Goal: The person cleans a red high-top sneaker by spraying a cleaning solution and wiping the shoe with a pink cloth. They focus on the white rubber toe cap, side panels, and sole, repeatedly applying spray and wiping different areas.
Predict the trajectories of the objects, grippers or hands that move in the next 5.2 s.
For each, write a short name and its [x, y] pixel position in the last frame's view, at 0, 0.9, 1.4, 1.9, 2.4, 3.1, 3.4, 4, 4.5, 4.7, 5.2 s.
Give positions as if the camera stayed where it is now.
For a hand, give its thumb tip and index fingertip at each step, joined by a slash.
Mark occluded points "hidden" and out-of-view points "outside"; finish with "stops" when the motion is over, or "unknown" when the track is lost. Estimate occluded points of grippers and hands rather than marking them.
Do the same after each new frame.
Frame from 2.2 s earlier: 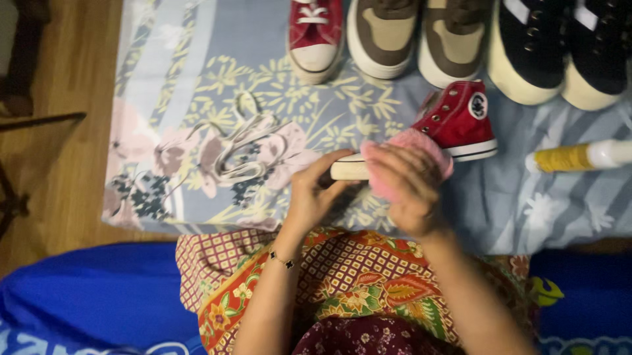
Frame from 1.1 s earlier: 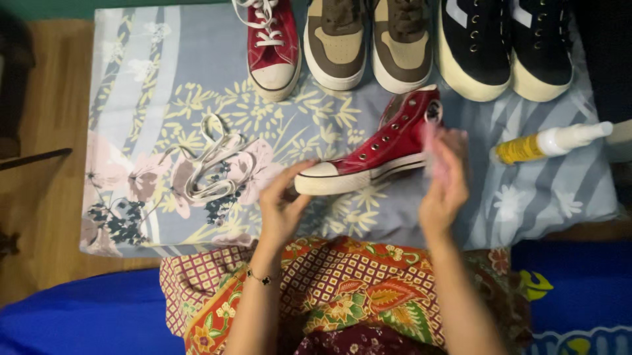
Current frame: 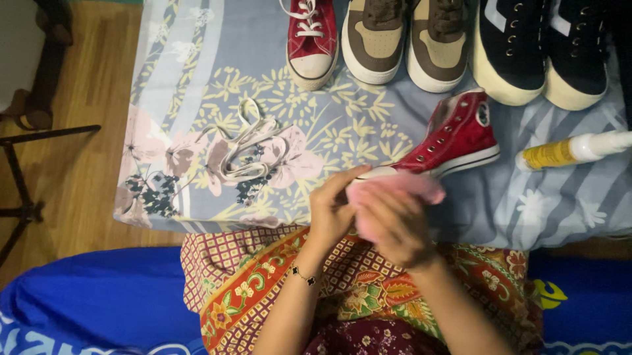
unlaced red high-top sneaker: [440, 146] [440, 148] [446, 151] [438, 148] [434, 147] [432, 143] [431, 143] [434, 141] [434, 136] [435, 137] [428, 142]
pink cloth: [395, 192] [498, 190] [498, 190] [498, 190] [498, 190] [498, 190] [498, 190] [382, 177] [371, 165] [396, 161] [413, 158]
white and yellow spray bottle: [575, 151] [560, 187] [481, 211] [457, 208] [467, 193] [624, 147] [571, 142] stops
left hand: [363, 196]/[364, 167] [389, 185]/[380, 151] [407, 187]/[397, 152] [395, 188]/[384, 154] [388, 185]/[377, 156] [364, 185]/[356, 155] [365, 185]/[360, 156] [373, 188]/[369, 160] [375, 191]/[371, 164] [372, 190]/[368, 163] [364, 193]/[361, 168]
right hand: [374, 216]/[372, 201] [557, 175]/[624, 108] [457, 195]/[477, 174] [438, 189]/[448, 167] [453, 171]/[459, 148] [608, 137]/outside [505, 180]/[545, 166] [386, 197]/[385, 184] [378, 193]/[371, 183] [403, 182]/[391, 175] [430, 170]/[416, 155]

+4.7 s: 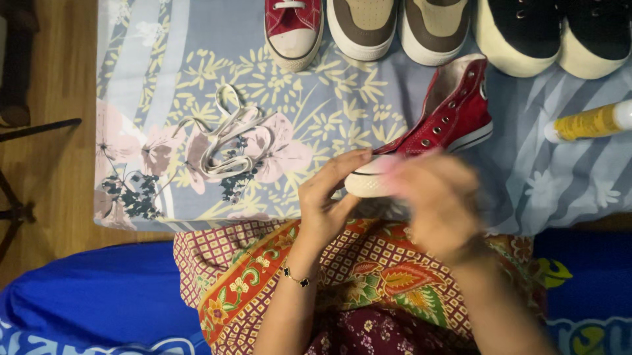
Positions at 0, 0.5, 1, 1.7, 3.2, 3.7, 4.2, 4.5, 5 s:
unlaced red high-top sneaker: [439, 125] [431, 129] [427, 133] [421, 133] [430, 130] [429, 127] [423, 125] [424, 136] [457, 135]
pink cloth: [397, 168] [417, 158] [414, 164] [470, 141] [356, 175] [413, 153] [411, 153] [489, 138] [436, 205]
left hand: [370, 187]/[365, 158] [362, 188]/[357, 161] [358, 191]/[347, 163] [351, 188]/[342, 162] [333, 182]/[336, 160] [353, 186]/[351, 163] [349, 189]/[345, 164] [352, 186]/[345, 158] [409, 199]/[411, 173]
right hand: [405, 181]/[391, 174] [435, 164]/[419, 147] [424, 172]/[409, 165] [474, 142]/[464, 136] [313, 204]/[305, 186] [399, 178]/[388, 164] [428, 165]/[416, 151] [506, 134]/[496, 120] [382, 245]/[373, 223]

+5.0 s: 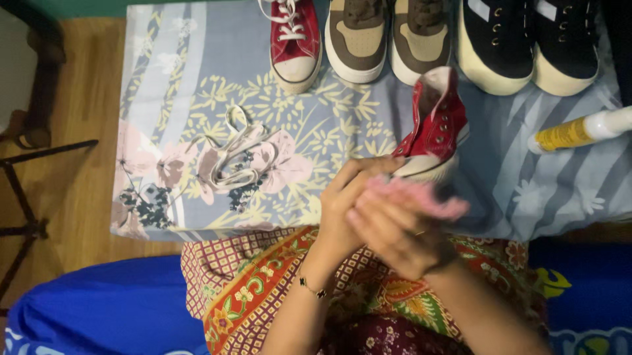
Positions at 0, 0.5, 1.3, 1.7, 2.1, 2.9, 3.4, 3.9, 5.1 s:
unlaced red high-top sneaker: [433, 132] [398, 164] [408, 159] [415, 144] [419, 141] [351, 149] [345, 146] [349, 153] [345, 138]
pink cloth: [415, 195] [465, 146] [453, 162] [441, 156] [462, 154] [483, 168] [433, 167] [443, 143] [443, 143]
white and yellow spray bottle: [583, 130] [583, 130] [583, 130] [583, 130] [583, 130] [583, 130] [583, 130] [583, 130] [445, 176]
left hand: [391, 190]/[392, 166] [335, 172]/[329, 158] [349, 188]/[339, 164] [340, 192]/[329, 167] [346, 188]/[336, 164] [428, 181]/[441, 158] [408, 184]/[390, 125] [338, 160]/[307, 138] [350, 161]/[334, 125]
right hand: [365, 232]/[358, 212] [480, 137]/[473, 123] [432, 157]/[426, 148] [406, 167]/[403, 158] [425, 162]/[418, 151] [501, 159]/[503, 139] [414, 178]/[407, 161] [574, 150]/outside [434, 173]/[439, 146]

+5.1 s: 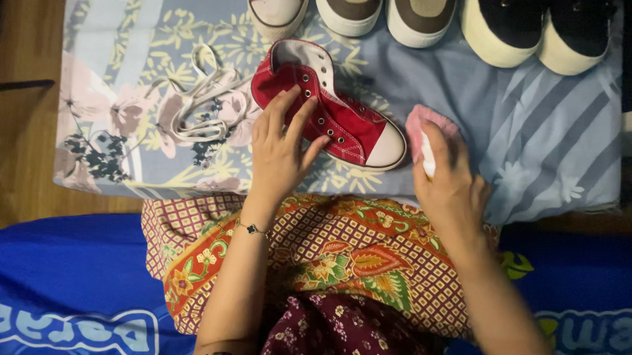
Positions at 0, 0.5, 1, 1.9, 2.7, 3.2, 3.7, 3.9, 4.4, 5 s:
unlaced red high-top sneaker: [324, 112] [322, 112] [320, 110] [308, 98] [302, 114] [300, 113] [298, 111] [300, 109] [306, 98] [305, 92]
pink cloth: [431, 128] [431, 128] [431, 128] [416, 105] [372, 108] [371, 114] [375, 106] [405, 101] [387, 128] [373, 117]
white and yellow spray bottle: [429, 158] [420, 152] [435, 162] [530, 73] stops
left hand: [329, 138]/[312, 97] [325, 141]/[308, 102] [324, 140]/[307, 100] [352, 160]/[352, 120] [349, 162]/[349, 127] [349, 164]/[350, 129] [346, 167]/[346, 134] [346, 163]/[346, 129] [342, 151]/[346, 119] [340, 155]/[343, 120]
right hand: [418, 155]/[426, 126] [416, 151]/[414, 122] [426, 155]/[440, 129] [416, 118]/[417, 106] [390, 122]/[378, 112] [388, 129]/[378, 116] [388, 126]/[377, 108] [397, 123]/[394, 104] [365, 143]/[367, 126] [388, 124]/[382, 119]

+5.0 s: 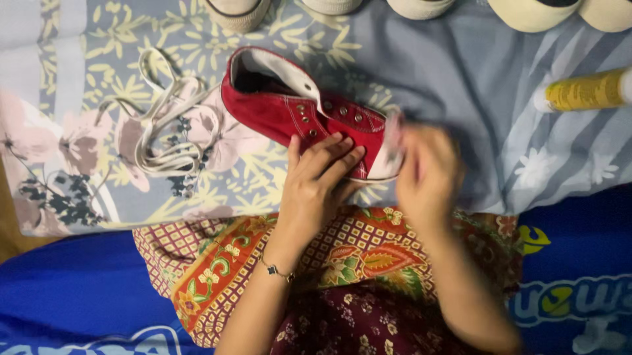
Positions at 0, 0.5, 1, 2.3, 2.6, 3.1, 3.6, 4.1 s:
unlaced red high-top sneaker: [308, 116] [307, 112] [305, 111] [360, 118] [370, 126] [478, 185] [401, 142] [370, 73]
pink cloth: [397, 140] [409, 146] [399, 133] [534, 168] [559, 131] [585, 57] [483, 76] [494, 80]
left hand: [360, 188]/[361, 150] [355, 185]/[357, 148] [357, 184]/[360, 149] [434, 173]/[431, 163] [475, 175]/[456, 152] [502, 191]/[418, 150] [453, 90]/[397, 9] [290, 62]/outside
right hand: [415, 145]/[406, 138] [410, 150]/[407, 132] [413, 145]/[410, 131] [562, 160]/[579, 161] [563, 120]/outside [555, 80]/[616, 36] [440, 130]/[453, 134] [467, 89]/[482, 66]

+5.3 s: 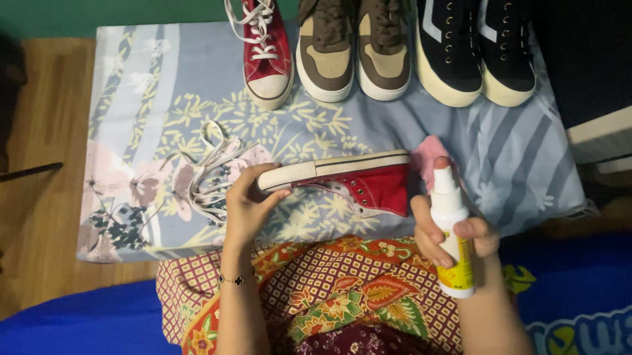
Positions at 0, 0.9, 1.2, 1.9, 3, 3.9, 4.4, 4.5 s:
unlaced red high-top sneaker: [346, 177] [346, 182] [342, 182] [334, 182] [308, 184] [340, 182] [347, 182] [346, 182]
white and yellow spray bottle: [451, 233] [420, 190] [416, 187] [398, 187] [316, 200] [411, 191] [579, 148] [567, 150]
left hand: [289, 192]/[276, 168] [285, 199]/[276, 174] [284, 200]/[276, 174] [283, 198]/[275, 175] [278, 207]/[268, 180] [281, 203]/[273, 177] [287, 201]/[278, 173] [287, 201]/[278, 174]
right hand: [464, 229]/[435, 158] [406, 181]/[417, 151] [405, 181]/[414, 151] [391, 182]/[395, 156] [316, 192]/[305, 171] [399, 185]/[408, 158] [575, 139]/outside [563, 137]/outside

